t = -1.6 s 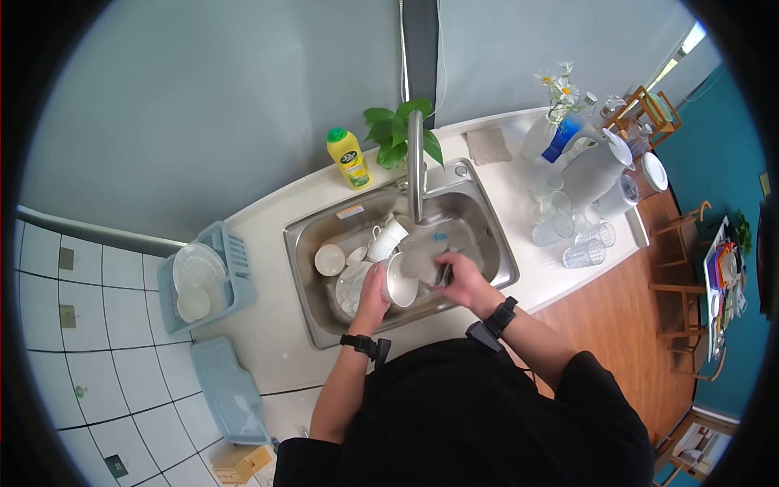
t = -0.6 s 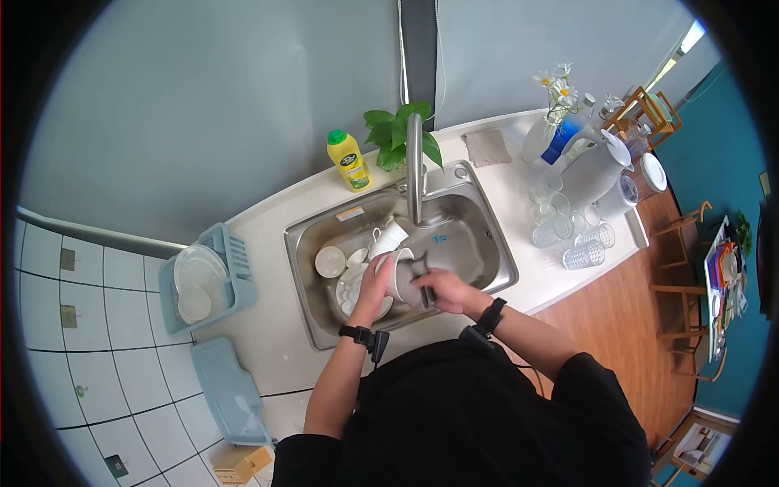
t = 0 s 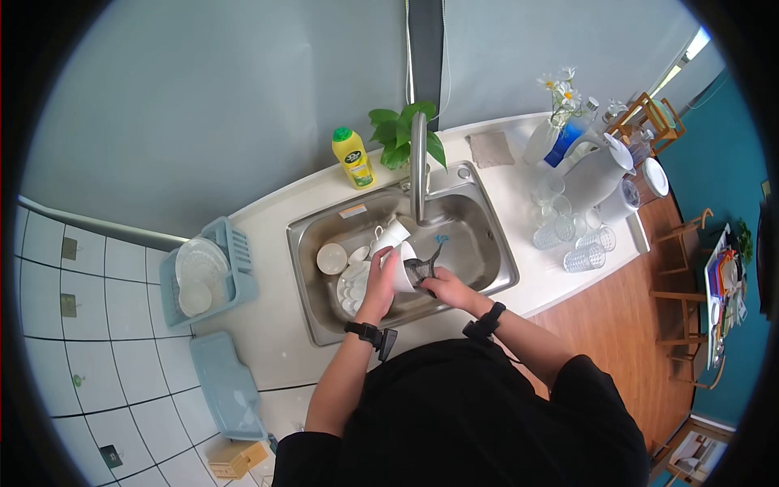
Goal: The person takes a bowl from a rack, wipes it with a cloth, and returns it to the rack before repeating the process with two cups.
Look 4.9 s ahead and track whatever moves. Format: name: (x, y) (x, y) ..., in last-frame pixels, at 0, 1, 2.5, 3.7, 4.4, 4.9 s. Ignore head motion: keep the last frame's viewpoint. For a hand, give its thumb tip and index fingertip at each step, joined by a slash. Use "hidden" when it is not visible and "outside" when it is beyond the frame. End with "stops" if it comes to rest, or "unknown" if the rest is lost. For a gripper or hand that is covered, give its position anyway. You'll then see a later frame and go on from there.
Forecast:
white ribbed bowl: (405, 267) (423, 270) (416, 248) (429, 259) (432, 256) (411, 273)
grey dishcloth: (422, 268) (439, 242) (444, 262) (452, 253) (455, 260) (418, 258)
left hand: (394, 253)/(394, 250) (405, 255)/(416, 265) (386, 243)/(403, 237) (418, 260)/(425, 261) (428, 268)/(432, 258) (405, 247)/(414, 258)
right hand: (423, 284)/(418, 285) (437, 253)/(433, 252) (448, 248)/(434, 247) (454, 254)/(442, 250) (455, 248)/(441, 248) (436, 281)/(420, 254)

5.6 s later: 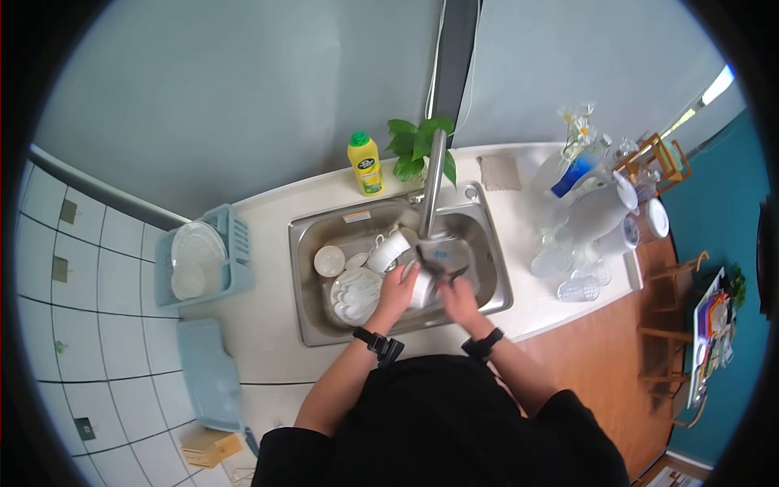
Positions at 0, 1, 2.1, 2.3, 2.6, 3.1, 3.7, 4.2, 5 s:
white ribbed bowl: (417, 285) hidden (423, 273) (422, 263) (418, 268) (424, 272) (427, 272) (422, 274) (417, 261)
grey dishcloth: (436, 267) (417, 261) (448, 262) (452, 266) (442, 256) (440, 262) (444, 254) (438, 257) (439, 268)
left hand: (416, 267)/(421, 275) (397, 249)/(410, 267) (413, 269)/(422, 269) (407, 261)/(417, 254) (407, 261)/(420, 253) (410, 264)/(418, 259) (401, 258)/(419, 250) (408, 259)/(424, 254) (387, 251)/(404, 248)
right hand: (442, 284)/(436, 272) (430, 289)/(417, 263) (448, 267)/(441, 266) (452, 270)/(445, 266) (450, 288)/(441, 253) (456, 284)/(444, 258) (459, 282)/(444, 252) (451, 290)/(433, 260) (442, 263)/(431, 263)

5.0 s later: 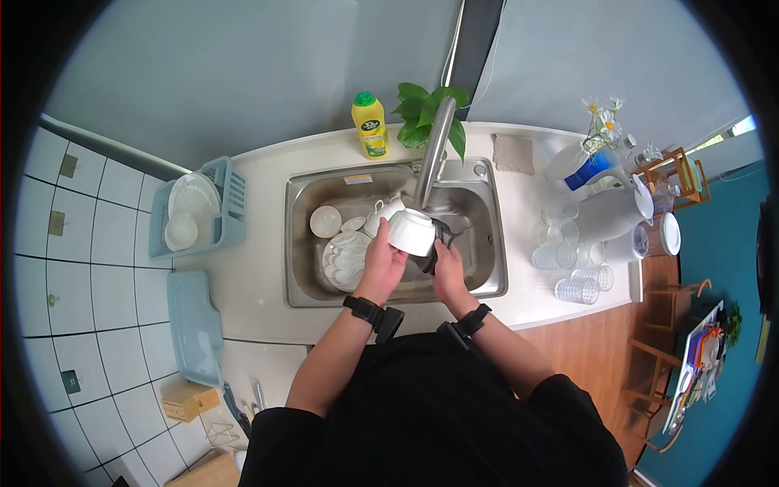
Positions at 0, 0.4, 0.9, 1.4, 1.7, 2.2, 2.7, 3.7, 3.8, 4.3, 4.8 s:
white ribbed bowl: (411, 233) (395, 225) (410, 247) (410, 253) (397, 243) (433, 253) (428, 263) (226, 266) (206, 255) (178, 227) (181, 230)
grey dishcloth: (433, 243) (424, 251) (443, 250) (440, 253) (443, 255) (515, 215) stops
left hand: (381, 219)/(399, 217) (394, 226)/(401, 234) (403, 280)/(406, 276) (409, 281)/(400, 237) (392, 252)/(391, 233) (413, 238)/(430, 235) (404, 243)/(426, 251) (202, 272)/(213, 267) (187, 267)/(193, 260) (167, 242)/(161, 238) (169, 249)/(163, 239)
right hand: (438, 238)/(427, 237) (428, 245)/(420, 239) (440, 237)/(426, 235) (432, 245)/(415, 241) (461, 244)/(446, 240) (520, 229)/(510, 223) (447, 255)/(437, 252) (225, 289)/(226, 281) (204, 274)/(207, 269) (166, 231)/(171, 238) (168, 238)/(170, 245)

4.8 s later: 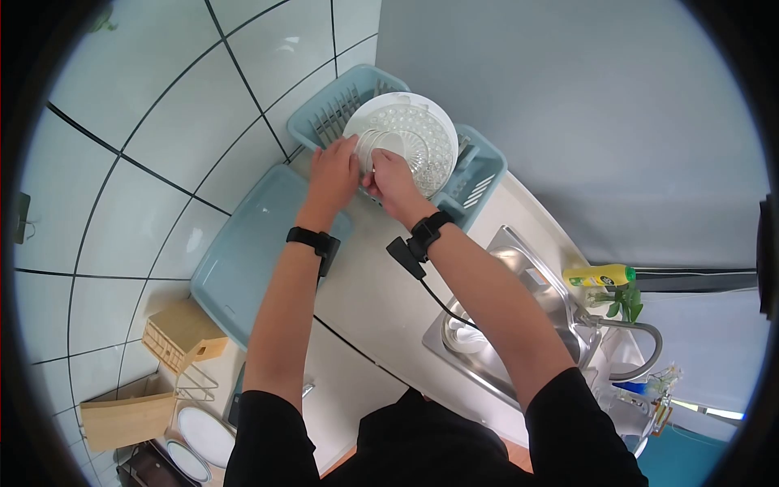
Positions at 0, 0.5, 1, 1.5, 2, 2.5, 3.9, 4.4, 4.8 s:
grey dishcloth: (586, 383) (586, 383) (586, 383) (586, 383) (586, 383) (586, 383) (586, 383) (588, 386) (560, 391)
bowl with yellow floral pattern: (484, 277) (484, 277) (484, 277) (484, 277) (484, 277) (484, 277) (556, 377) (560, 387) (553, 385)
left hand: (353, 158)/(355, 138) (399, 199)/(398, 186) (480, 360)/(478, 356) (481, 354)/(469, 357) (478, 348)/(465, 354) (474, 297)/(464, 294) (556, 358)/(558, 368) (564, 370)/(560, 376) (557, 370)/(555, 377)
right hand: (374, 150)/(362, 158) (462, 238)/(448, 234) (514, 392)/(513, 392) (528, 399)/(527, 397) (528, 398)/(527, 396) (518, 336)/(516, 331) (573, 391)/(577, 383) (581, 394)/(590, 381) (546, 406)/(551, 392)

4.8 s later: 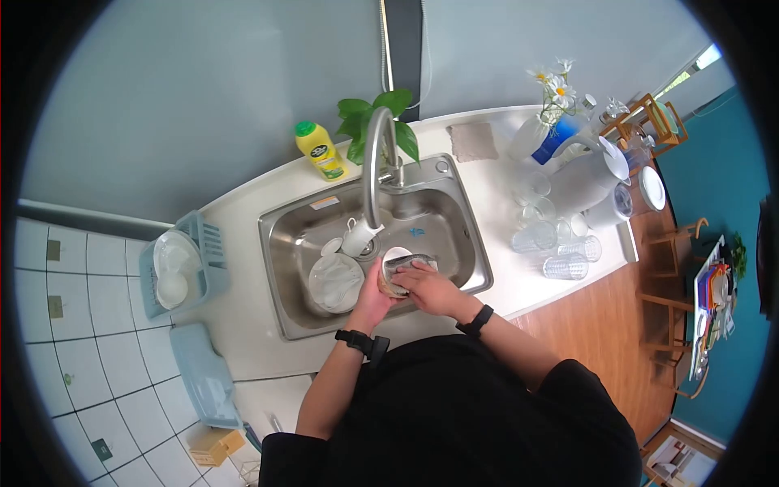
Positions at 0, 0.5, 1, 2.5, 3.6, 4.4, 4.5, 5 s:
grey dishcloth: (408, 268) (380, 299) (370, 283) (380, 281) (379, 292) (371, 284) (375, 273) (396, 314)
bowl with yellow floral pattern: (396, 270) (363, 278) stops
left hand: (374, 259)/(399, 258) (360, 276)/(355, 258) (336, 269)/(351, 262) (337, 270)/(353, 262) (351, 280)/(352, 260) (330, 273)/(365, 269) (332, 273)/(366, 269) (368, 301)/(358, 264)
right hand: (413, 293)/(393, 281) (373, 289)/(362, 285) (372, 313)/(352, 296) (382, 310)/(360, 296) (376, 283)/(369, 277) (389, 297)/(364, 292) (396, 299)/(374, 294) (392, 312)/(373, 302)

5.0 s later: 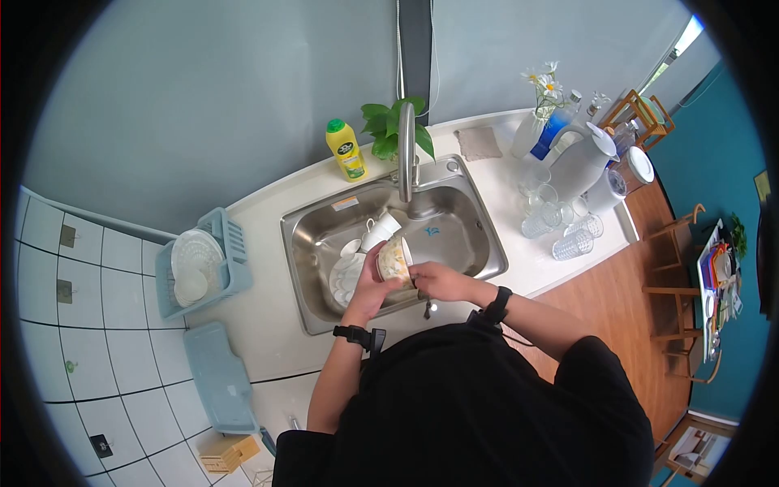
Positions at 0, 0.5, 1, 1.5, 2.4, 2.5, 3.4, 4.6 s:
grey dishcloth: (424, 290) (398, 254) (416, 262) (409, 254) (409, 259) (407, 262) (432, 256) (412, 229)
left hand: (397, 277)/(386, 245) (361, 252)/(404, 253) (382, 259)/(391, 245) (372, 253)/(395, 245) (382, 246)/(407, 245) (379, 247)/(403, 247) (409, 278)/(398, 246) (391, 262)/(386, 235)
right hand: (420, 285)/(402, 278) (420, 260)/(400, 244) (430, 282)/(409, 275) (424, 253)/(407, 237) (418, 270)/(399, 255) (414, 272)/(392, 262) (436, 257)/(417, 245) (428, 248)/(415, 228)

